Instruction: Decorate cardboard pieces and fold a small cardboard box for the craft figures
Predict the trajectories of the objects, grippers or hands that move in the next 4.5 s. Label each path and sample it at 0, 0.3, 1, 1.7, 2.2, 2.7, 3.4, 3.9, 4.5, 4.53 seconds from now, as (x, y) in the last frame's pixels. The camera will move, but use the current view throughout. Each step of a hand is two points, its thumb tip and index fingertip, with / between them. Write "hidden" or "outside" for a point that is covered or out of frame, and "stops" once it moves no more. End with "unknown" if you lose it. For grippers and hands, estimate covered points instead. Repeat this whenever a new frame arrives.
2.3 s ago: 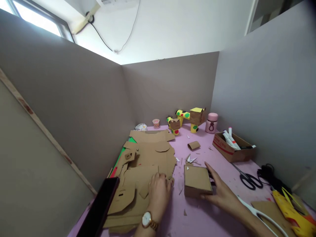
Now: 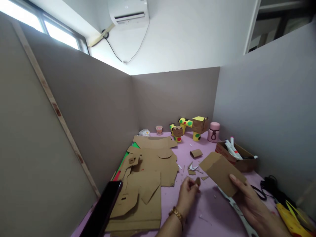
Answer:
small folded cardboard box: (222, 173) (209, 179) (195, 188) stops
small cardboard ear piece: (198, 182) (198, 189) (199, 215) (205, 193) stops
small cardboard ear piece: hidden hidden (195, 218) (181, 188) (184, 190) (185, 189) (180, 187) (188, 190) (190, 192) (189, 192)
right hand: (230, 174)/(230, 166) (213, 180)/(220, 165) (202, 213)/(199, 207) (209, 189)/(205, 190) (208, 191)/(204, 190) (208, 192)/(204, 192) (211, 195)/(208, 192) (212, 195)/(208, 192) stops

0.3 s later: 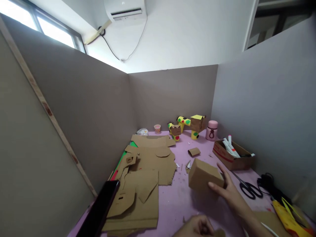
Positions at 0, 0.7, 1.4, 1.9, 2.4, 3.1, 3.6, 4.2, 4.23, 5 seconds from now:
small folded cardboard box: (206, 178) (192, 188) stops
small cardboard ear piece: (195, 189) (195, 215) (202, 192) stops
small cardboard ear piece: hidden (191, 218) (178, 188) (181, 190) (182, 189) (177, 187) (185, 190) (187, 192) (186, 192) (185, 190)
right hand: (210, 179)/(217, 164) (199, 213)/(195, 207) (206, 189)/(202, 189) (205, 190)/(201, 190) (205, 192)/(201, 191) (208, 195)/(206, 192) (209, 194)/(205, 192) stops

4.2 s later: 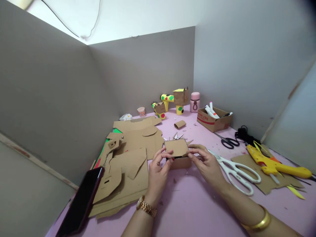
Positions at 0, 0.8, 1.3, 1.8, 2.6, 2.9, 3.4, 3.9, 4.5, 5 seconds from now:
small folded cardboard box: (177, 153) (177, 153) (177, 153) (178, 153) (180, 162) (180, 169) (179, 174) (183, 177) (184, 178) (172, 169)
small cardboard ear piece: (186, 155) (186, 154) (186, 153) (187, 153) (189, 152) (189, 153) (185, 154) (189, 155) (189, 156) (173, 148)
small cardboard ear piece: (171, 158) (170, 156) (169, 155) (169, 155) (168, 153) (168, 155) (165, 158) (168, 159) (169, 160) (156, 155)
left hand: (172, 158)/(173, 159) (171, 158)/(174, 160) (170, 157)/(173, 158) (170, 158)/(173, 158) (168, 154)/(163, 146) (170, 159)/(164, 146) (171, 162)/(164, 153) (176, 164)/(169, 156) (176, 165)/(169, 156) (162, 158)/(160, 152)
right hand: (190, 154)/(186, 153) (190, 153)/(187, 153) (190, 153)/(187, 153) (181, 160)/(189, 138) (180, 156)/(184, 142) (181, 158)/(183, 148) (181, 158)/(180, 152) (189, 154)/(188, 162) (190, 154)/(188, 162) (194, 150)/(186, 150)

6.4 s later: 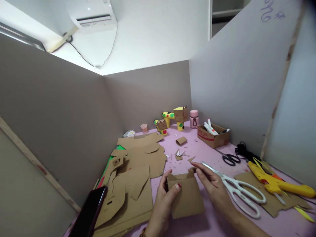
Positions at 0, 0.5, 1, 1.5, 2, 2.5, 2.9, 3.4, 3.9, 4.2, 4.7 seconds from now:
small folded cardboard box: (185, 196) (184, 195) (181, 190) (183, 192) (183, 192) (185, 193) (185, 191) (185, 186) (171, 180) (170, 179) (181, 188)
small cardboard ear piece: (191, 173) (189, 173) (188, 173) (188, 172) (192, 176) (193, 180) (200, 180) (207, 163) (195, 175) (202, 176) hidden
small cardboard ear piece: (171, 178) (169, 177) (169, 179) (169, 179) (173, 181) (176, 183) (179, 186) (188, 182) (194, 179) (194, 176) (194, 176)
left hand: (178, 183)/(171, 172) (177, 183)/(169, 172) (177, 183)/(165, 168) (175, 183)/(165, 169) (180, 186)/(168, 168) (184, 190)/(171, 170) (187, 194)/(172, 169) (186, 193)/(169, 168) (172, 181)/(155, 164) (168, 179)/(154, 164) (178, 189)/(164, 167)
right hand: (196, 170)/(191, 164) (195, 171)/(191, 165) (195, 171)/(190, 168) (189, 181)/(187, 164) (194, 177)/(189, 167) (194, 179)/(191, 178) (201, 179)/(197, 182) (206, 165)/(202, 166) (194, 169)/(193, 171) (197, 169)/(197, 169) (197, 183)/(189, 159)

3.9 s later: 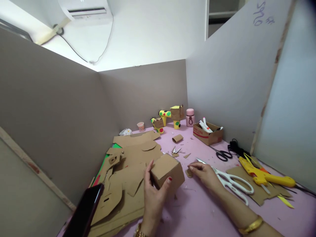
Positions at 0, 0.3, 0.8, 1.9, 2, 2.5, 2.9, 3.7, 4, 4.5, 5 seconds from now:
small folded cardboard box: (167, 175) (167, 175) (177, 182) (175, 176) (175, 177) (173, 174) (172, 174) (166, 171) (167, 172) stops
left hand: (168, 176)/(152, 161) (165, 174)/(151, 161) (174, 183)/(161, 163) (160, 172)/(177, 170) (160, 172)/(176, 170) (160, 172)/(177, 171) (162, 172)/(176, 171) (159, 171)/(168, 168) (162, 172)/(170, 170) (162, 178)/(172, 172) (164, 178)/(172, 174)
right hand: (189, 165)/(189, 167) (193, 165)/(192, 165) (193, 177)/(185, 155) (183, 194)/(182, 170) (182, 195)/(179, 175) (183, 196)/(178, 181) (182, 200)/(176, 185) (196, 176)/(190, 163) (199, 163)/(195, 155) (191, 171)/(185, 167) (188, 175)/(182, 171)

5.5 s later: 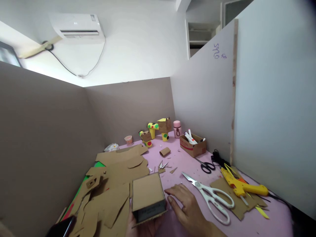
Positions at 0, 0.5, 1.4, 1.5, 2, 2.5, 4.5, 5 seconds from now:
small folded cardboard box: (149, 198) (136, 193) (166, 203) (167, 205) (168, 203) (160, 201) (164, 190) (164, 190)
left hand: (146, 204)/(154, 195) (135, 199)/(143, 186) (145, 200)/(164, 199) (144, 200)/(164, 199) (141, 200)/(163, 199) (141, 196)/(160, 196) unknown
right hand: (171, 198)/(164, 194) (188, 174)/(185, 171) (175, 231)/(173, 177) (175, 234)/(174, 178) (170, 217)/(173, 176) (157, 210)/(157, 176) (137, 169)/(134, 164) (134, 161)/(134, 160)

